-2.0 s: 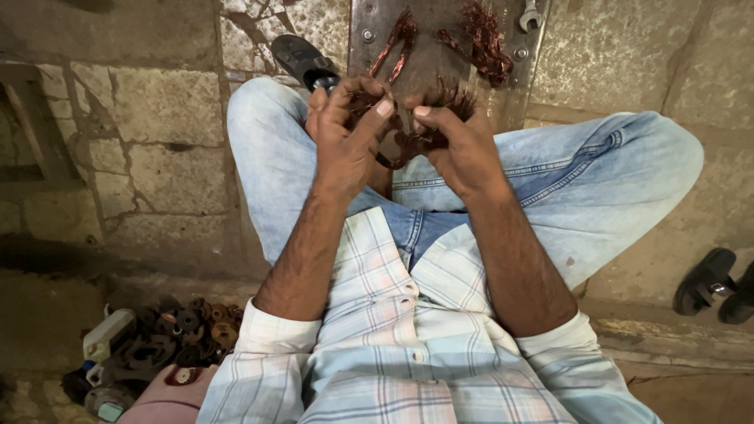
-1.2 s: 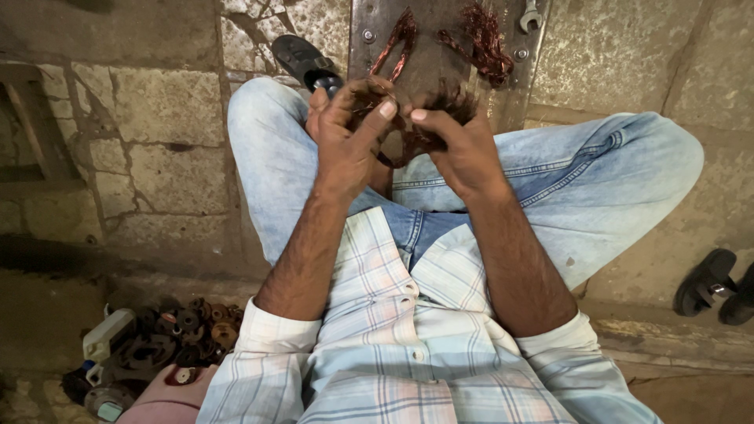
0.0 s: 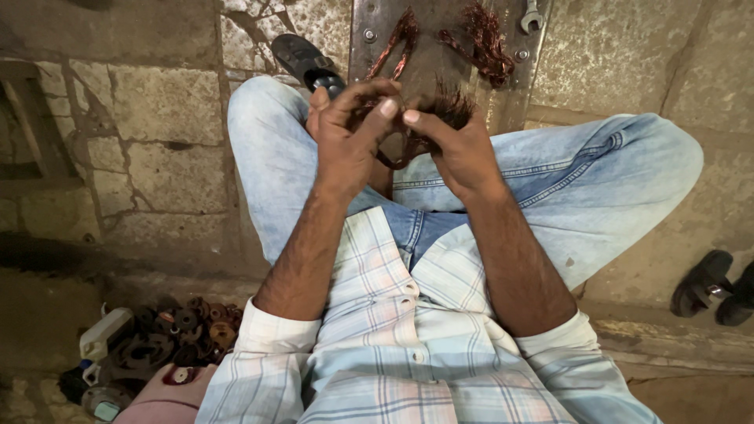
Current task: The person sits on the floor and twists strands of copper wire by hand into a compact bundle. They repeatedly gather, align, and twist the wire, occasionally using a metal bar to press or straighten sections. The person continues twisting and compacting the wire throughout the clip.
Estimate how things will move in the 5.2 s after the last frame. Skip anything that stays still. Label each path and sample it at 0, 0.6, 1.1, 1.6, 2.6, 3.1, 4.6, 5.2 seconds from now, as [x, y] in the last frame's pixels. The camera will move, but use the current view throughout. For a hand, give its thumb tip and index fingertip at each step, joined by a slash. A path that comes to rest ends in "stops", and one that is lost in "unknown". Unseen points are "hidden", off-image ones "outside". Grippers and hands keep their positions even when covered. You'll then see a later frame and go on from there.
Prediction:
dark copper wire bundle with frayed ends: [415, 146] [416, 144] [408, 124] [403, 120] [406, 143] [409, 146] [408, 155] [410, 156]
left hand: [390, 107]/[392, 90] [381, 99]/[378, 92] [379, 79]/[380, 72] [365, 70]/[375, 71] [382, 89]/[383, 86] [379, 92]/[388, 87] [391, 108]/[392, 88] [391, 106]/[393, 86]
right hand: [412, 118]/[412, 107] [418, 119]/[422, 97] [426, 90]/[428, 77] [420, 80]/[414, 80] [399, 120]/[399, 108] [413, 111]/[419, 94] [406, 116]/[412, 114] [408, 119]/[410, 108]

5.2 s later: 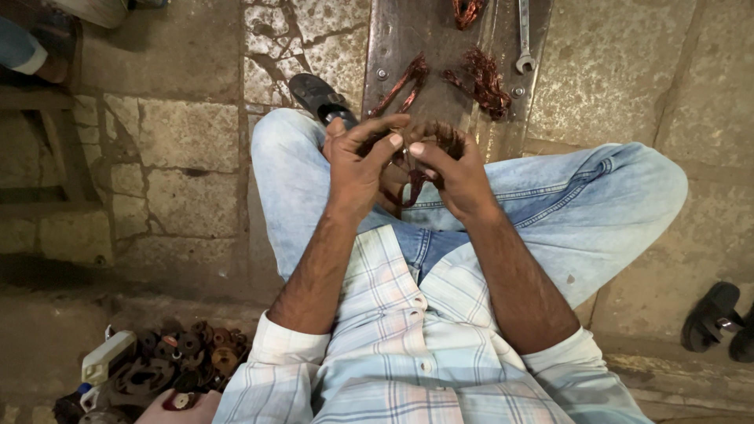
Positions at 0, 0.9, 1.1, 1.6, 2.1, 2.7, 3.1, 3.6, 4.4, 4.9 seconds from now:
dark copper wire bundle with frayed ends: [417, 180] [417, 175] [418, 178] [421, 182] [421, 180] [422, 181] [422, 180] [420, 179] [416, 182] [423, 164]
left hand: [400, 136]/[403, 119] [383, 129]/[384, 123] [389, 136]/[391, 129] [375, 137]/[384, 132] [379, 131]/[388, 129] [379, 132]/[388, 128] [380, 130]/[389, 127] [376, 132]/[385, 128] [384, 133]/[384, 124] [400, 133]/[402, 123]
right hand: [415, 148]/[417, 138] [431, 138]/[428, 123] [424, 136]/[422, 127] [419, 152]/[423, 133] [419, 157]/[425, 136] [432, 149]/[427, 134] [429, 142]/[425, 134] [430, 143]/[418, 140] [413, 149]/[415, 135] [431, 125]/[430, 121]

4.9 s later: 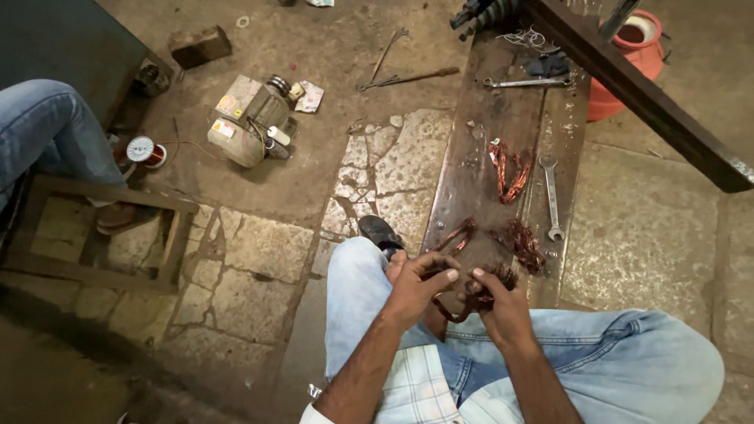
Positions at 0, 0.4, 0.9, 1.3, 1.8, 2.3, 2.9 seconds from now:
right hand: [480, 274]/[479, 271] [475, 279]/[478, 272] [472, 284]/[478, 274] [483, 278]/[482, 275] [473, 285]/[475, 279] [474, 282]/[479, 277] [476, 290]/[481, 277]

